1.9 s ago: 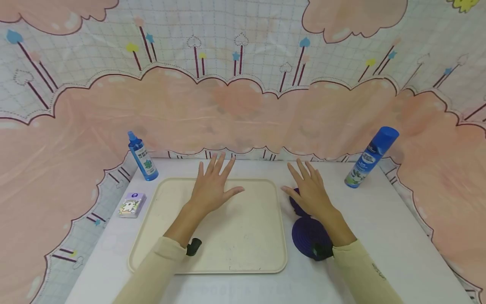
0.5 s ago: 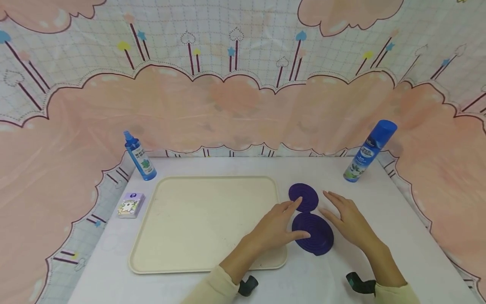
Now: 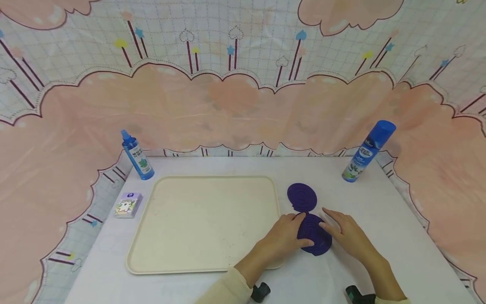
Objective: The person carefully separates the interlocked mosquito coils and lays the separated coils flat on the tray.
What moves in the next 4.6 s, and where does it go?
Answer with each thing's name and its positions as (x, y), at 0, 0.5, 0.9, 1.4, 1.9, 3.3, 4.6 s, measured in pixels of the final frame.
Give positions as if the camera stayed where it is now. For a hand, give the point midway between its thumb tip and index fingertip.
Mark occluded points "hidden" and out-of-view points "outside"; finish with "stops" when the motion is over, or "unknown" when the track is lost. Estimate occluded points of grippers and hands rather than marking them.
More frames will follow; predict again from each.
purple spiral mosquito coil: (313, 234) (315, 235) (315, 236) (317, 235) (317, 235) (299, 218) (247, 158)
purple spiral mosquito coil: (314, 234) (316, 235) (317, 236) (318, 235) (319, 235) (301, 218) (249, 158)
left hand: (303, 228) (298, 234) (299, 234) (300, 234) (301, 234) (281, 210) (228, 157)
right hand: (316, 215) (317, 227) (318, 229) (318, 229) (318, 229) (304, 208) (258, 152)

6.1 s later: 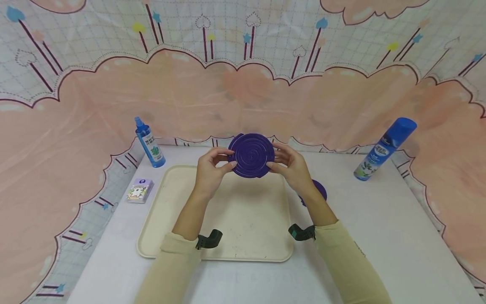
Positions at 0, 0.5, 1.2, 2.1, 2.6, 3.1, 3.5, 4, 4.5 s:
purple spiral mosquito coil: (251, 155) (252, 157) (252, 158) (253, 160) (253, 160) (252, 159) (244, 159) (221, 157) (203, 167)
purple spiral mosquito coil: (253, 155) (253, 157) (254, 158) (255, 159) (255, 160) (256, 158) (262, 154) (265, 155) (252, 166)
left hand: (230, 158) (230, 160) (230, 162) (227, 161) (228, 161) (227, 161) (220, 160) (200, 160) (184, 168)
right hand: (265, 154) (266, 155) (266, 156) (268, 156) (267, 161) (268, 161) (273, 158) (275, 159) (261, 168)

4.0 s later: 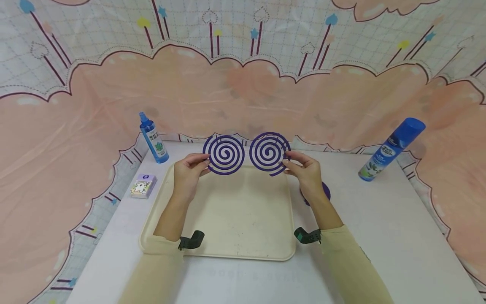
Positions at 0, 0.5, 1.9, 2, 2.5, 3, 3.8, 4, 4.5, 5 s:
purple spiral mosquito coil: (225, 155) (207, 163) (206, 180) stops
purple spiral mosquito coil: (270, 153) (256, 164) (249, 180) stops
left hand: (204, 157) (188, 164) (188, 183) (188, 183) (188, 182) (189, 184) (189, 182) (192, 177) (214, 168) (246, 169)
right hand: (280, 157) (265, 166) (255, 181) (256, 181) (255, 181) (256, 182) (255, 180) (260, 176) (278, 171) (303, 179)

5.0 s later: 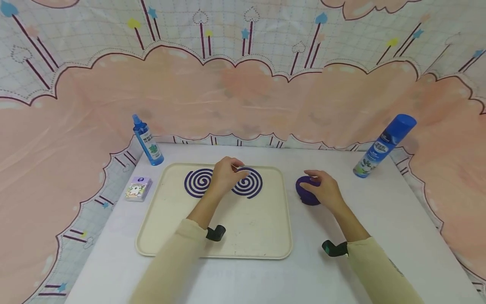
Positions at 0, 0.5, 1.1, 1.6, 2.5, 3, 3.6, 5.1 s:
interlocked purple mosquito coil pair: (308, 191) (308, 191) (308, 191) (311, 190) (314, 192) (314, 191) (312, 187) (273, 164)
left hand: (241, 169) (275, 176) (296, 186) (299, 190) (300, 193) (301, 191) (298, 187) (260, 165)
right hand: (298, 177) (311, 182) (315, 188) (315, 191) (317, 193) (316, 191) (317, 188) (281, 164)

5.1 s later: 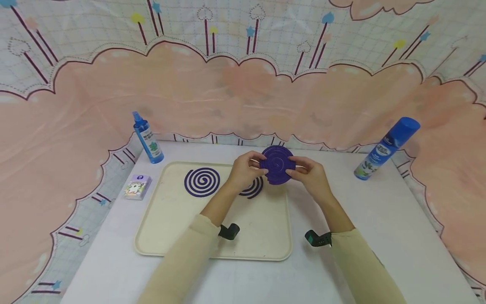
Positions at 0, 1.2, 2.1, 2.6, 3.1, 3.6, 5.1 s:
interlocked purple mosquito coil pair: (277, 165) (249, 165) (247, 164) (250, 165) (251, 165) (253, 181) (251, 173)
left hand: (261, 165) (234, 166) (230, 166) (231, 165) (230, 165) (236, 173) (230, 172)
right hand: (283, 164) (257, 166) (255, 166) (260, 163) (260, 163) (260, 167) (260, 169)

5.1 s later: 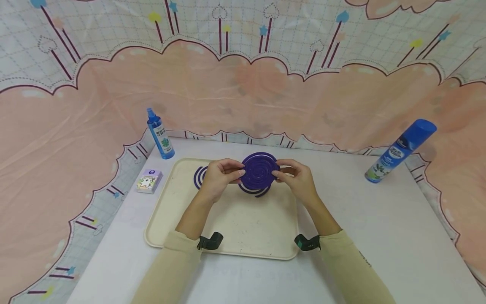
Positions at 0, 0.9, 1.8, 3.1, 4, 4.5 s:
interlocked purple mosquito coil pair: (260, 171) (259, 173) (259, 175) (260, 177) stops

